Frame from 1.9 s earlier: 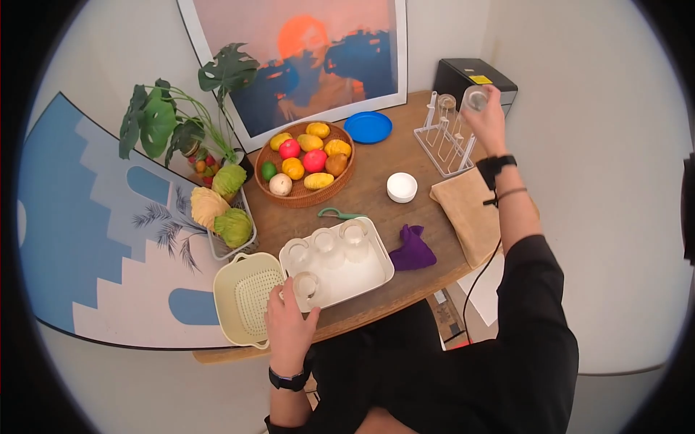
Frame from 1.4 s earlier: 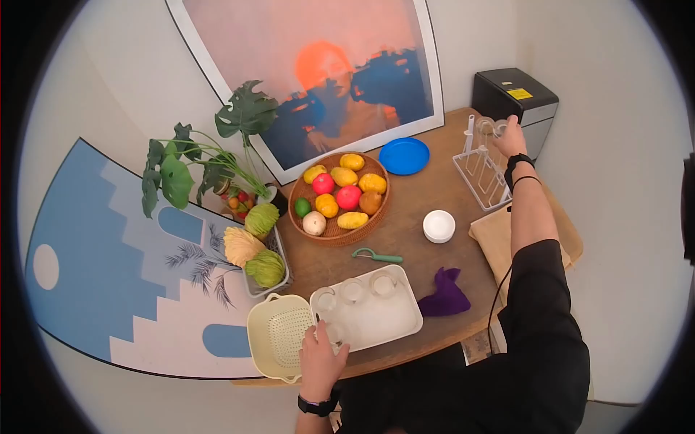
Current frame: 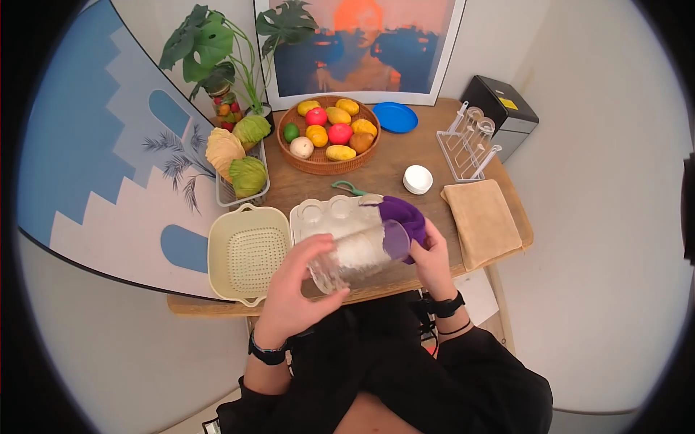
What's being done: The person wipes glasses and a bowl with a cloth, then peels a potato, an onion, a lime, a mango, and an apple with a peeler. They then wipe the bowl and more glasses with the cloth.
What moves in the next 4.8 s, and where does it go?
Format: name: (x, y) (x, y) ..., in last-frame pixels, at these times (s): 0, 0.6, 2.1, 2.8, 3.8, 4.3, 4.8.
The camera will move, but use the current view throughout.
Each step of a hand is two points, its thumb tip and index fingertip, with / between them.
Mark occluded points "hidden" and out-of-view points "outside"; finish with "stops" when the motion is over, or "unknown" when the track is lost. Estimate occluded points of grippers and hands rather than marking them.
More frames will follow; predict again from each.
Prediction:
purple cloth: (403, 220) (387, 223) (388, 261) (392, 259) (399, 256) (408, 247) (394, 256)
clear drinking glass: (358, 255) (366, 262) (385, 286) (383, 279) (387, 276) (367, 261) (350, 255)
left hand: (342, 292)/(330, 244) (349, 300)/(349, 261) (395, 311)/(395, 278) (395, 301)/(390, 272) (382, 302)/(374, 244) (370, 272)/(352, 240) (367, 273)/(349, 242)
right hand: (403, 237)/(405, 214) (387, 244)/(389, 216) (391, 272)/(372, 249) (388, 270)/(377, 251) (392, 260)/(389, 240) (392, 260)/(409, 236) (384, 261)/(375, 244)

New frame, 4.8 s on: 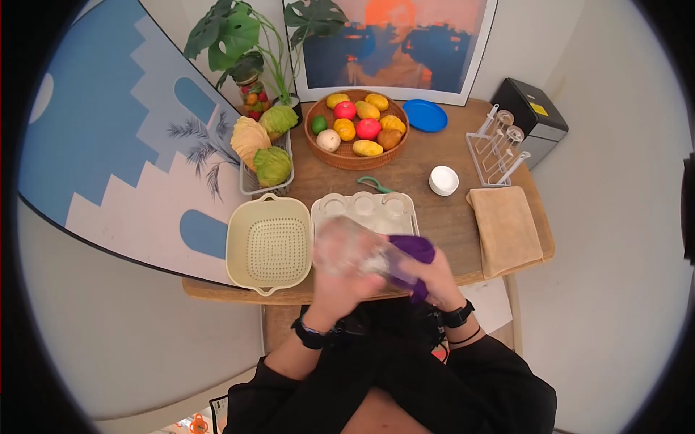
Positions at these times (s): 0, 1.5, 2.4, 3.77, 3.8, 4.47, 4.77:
purple cloth: (413, 258) (559, 163) (529, 155) (440, 239) (439, 240) (442, 229) (445, 241)
clear drinking glass: (367, 256) (570, 153) (537, 146) (519, 160) stops
clear drinking glass: (394, 206) (394, 206) (394, 206) (413, 233) (413, 233) (414, 248) (407, 263)
left hand: (383, 274)/(368, 241) (395, 255)/(389, 211) (366, 238)/(359, 201) (413, 238)/(404, 205) (411, 242)/(402, 208) (400, 272)/(387, 237) (375, 245)/(383, 232)
right hand: (401, 263)/(394, 245) (562, 151)/(574, 142) (531, 144)/(537, 140) (434, 235)/(425, 219) (432, 237)/(423, 220) (434, 240)/(425, 228) (437, 255)/(442, 228)

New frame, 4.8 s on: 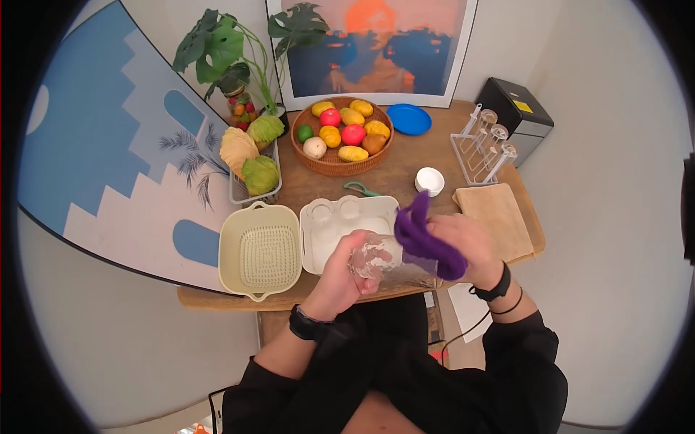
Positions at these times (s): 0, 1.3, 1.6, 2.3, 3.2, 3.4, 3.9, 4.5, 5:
purple cloth: (426, 238) (405, 262) (397, 269) (413, 254) (395, 264) (402, 265) (411, 272) (414, 259) (420, 237)
clear drinking glass: (391, 261) (388, 271) (374, 283) (385, 273) (389, 283) (373, 277) (373, 277) (362, 264) (349, 253)
left hand: (358, 244)/(366, 232) (379, 281)/(366, 246) (357, 257)/(356, 258) (375, 277)/(359, 248) (383, 299)/(380, 263) (359, 260)/(354, 249) (370, 277)/(357, 246) (358, 267)/(343, 238) (358, 268)/(320, 229)
right hand: (420, 252)/(422, 224) (398, 266)/(393, 254) (392, 278)/(401, 262) (397, 272)/(405, 241) (389, 278)/(383, 262) (393, 275)/(404, 254) (396, 279)/(408, 256) (406, 266)/(418, 250) (423, 250)/(427, 223)

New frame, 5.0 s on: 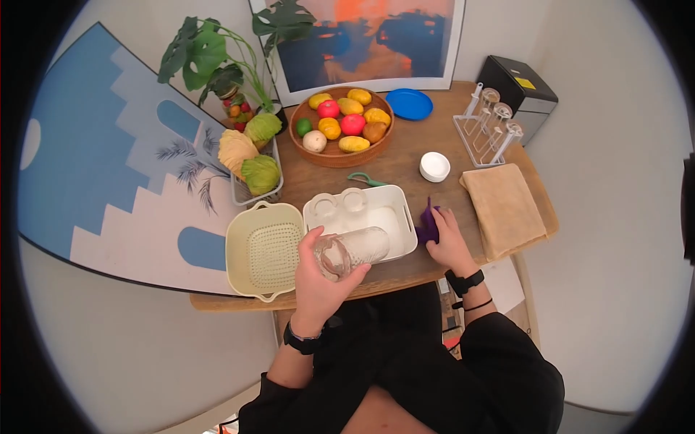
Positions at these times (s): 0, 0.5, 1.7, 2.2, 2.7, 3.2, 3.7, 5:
purple cloth: (428, 226) (437, 216) (437, 216) (437, 216) (433, 223) (424, 216) (406, 230) (404, 248)
clear drinking glass: (352, 250) (398, 241) (469, 98) stops
clear drinking glass: (353, 202) (353, 202) (353, 202) (353, 202) (359, 201) (378, 224) (387, 251) (376, 267)
left hand: (362, 265)/(320, 227) (402, 269)/(375, 217) (338, 220)/(323, 185) (343, 223)/(332, 186) (366, 218)/(357, 187) (368, 253)/(343, 198) (368, 278)/(367, 235) (364, 251)/(353, 239)
right hand: (432, 239)/(433, 211) (406, 257)/(404, 217) (464, 102)/(479, 92) (456, 179)/(459, 168) (430, 237)/(443, 219) (417, 234)/(416, 209) (397, 246)/(388, 221) (396, 261)/(406, 241)

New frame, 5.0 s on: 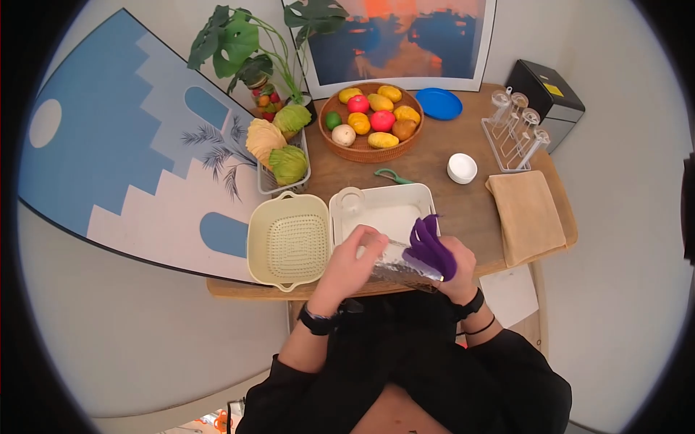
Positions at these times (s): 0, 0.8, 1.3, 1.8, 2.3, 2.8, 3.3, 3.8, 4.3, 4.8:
purple cloth: (429, 247) (432, 252) (432, 248) (437, 245) (438, 252) (441, 260) (431, 261) (466, 225) (469, 233) (469, 233)
clear drinking glass: (400, 264) (416, 260) (416, 262) (408, 256) (402, 263) (403, 273) (414, 278) (374, 226) (407, 222) (524, 99)
left hand: (389, 247)/(379, 234) (417, 272)/(405, 233) (414, 273)/(403, 236) (402, 266)/(393, 233) (392, 254)/(387, 234) (398, 272)/(387, 245) (410, 307)/(417, 261) (381, 239)/(361, 204) (416, 238)/(402, 187) (369, 225)/(357, 185)
right hand: (419, 259)/(431, 240) (424, 254)/(419, 244) (424, 252)/(421, 236) (424, 258)/(434, 236) (428, 264)/(439, 243) (425, 268)/(439, 247) (423, 267)/(413, 250) (465, 237)/(476, 219) (409, 233)/(413, 193) (515, 105)/(533, 86)

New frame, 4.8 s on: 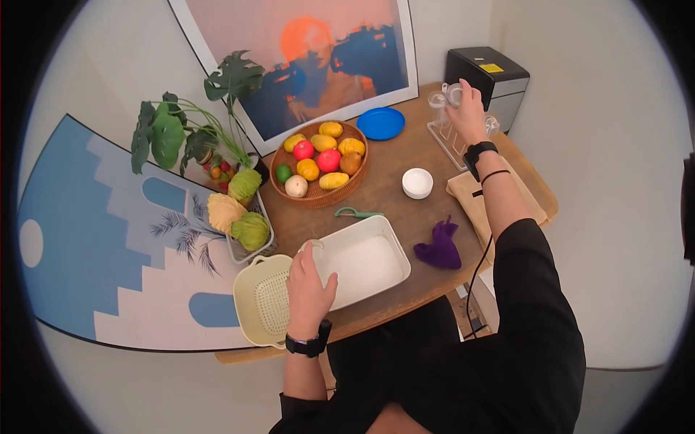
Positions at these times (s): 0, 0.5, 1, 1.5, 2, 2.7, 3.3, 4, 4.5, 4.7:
purple cloth: (440, 247) (440, 247) (440, 247) (437, 239) (373, 265) (369, 297) (384, 291) (379, 285) (383, 281) (381, 279)
clear drinking glass: (457, 97) (455, 112) (450, 123) stops
clear drinking glass: (313, 251) (313, 251) (313, 251) (302, 265) (342, 299) (343, 311) (367, 305) (358, 303) (357, 297) (354, 296)
left hand: (333, 277)/(310, 245) (333, 272)/(313, 242) (332, 266)/(312, 237) (316, 277)/(287, 250) (326, 339)/(300, 306) (336, 342)/(325, 315) (360, 320)/(335, 296) (337, 295)/(334, 290) (349, 302)/(334, 288) (353, 313)/(333, 288)
right hand: (450, 107)/(462, 80) (445, 122)/(456, 106) (446, 223)/(456, 206) (431, 250)/(441, 231) (379, 279)/(369, 250) (363, 309)/(352, 291) (375, 301)/(369, 294) (373, 297)/(375, 279) (374, 294)/(380, 272) (373, 291)/(376, 271)

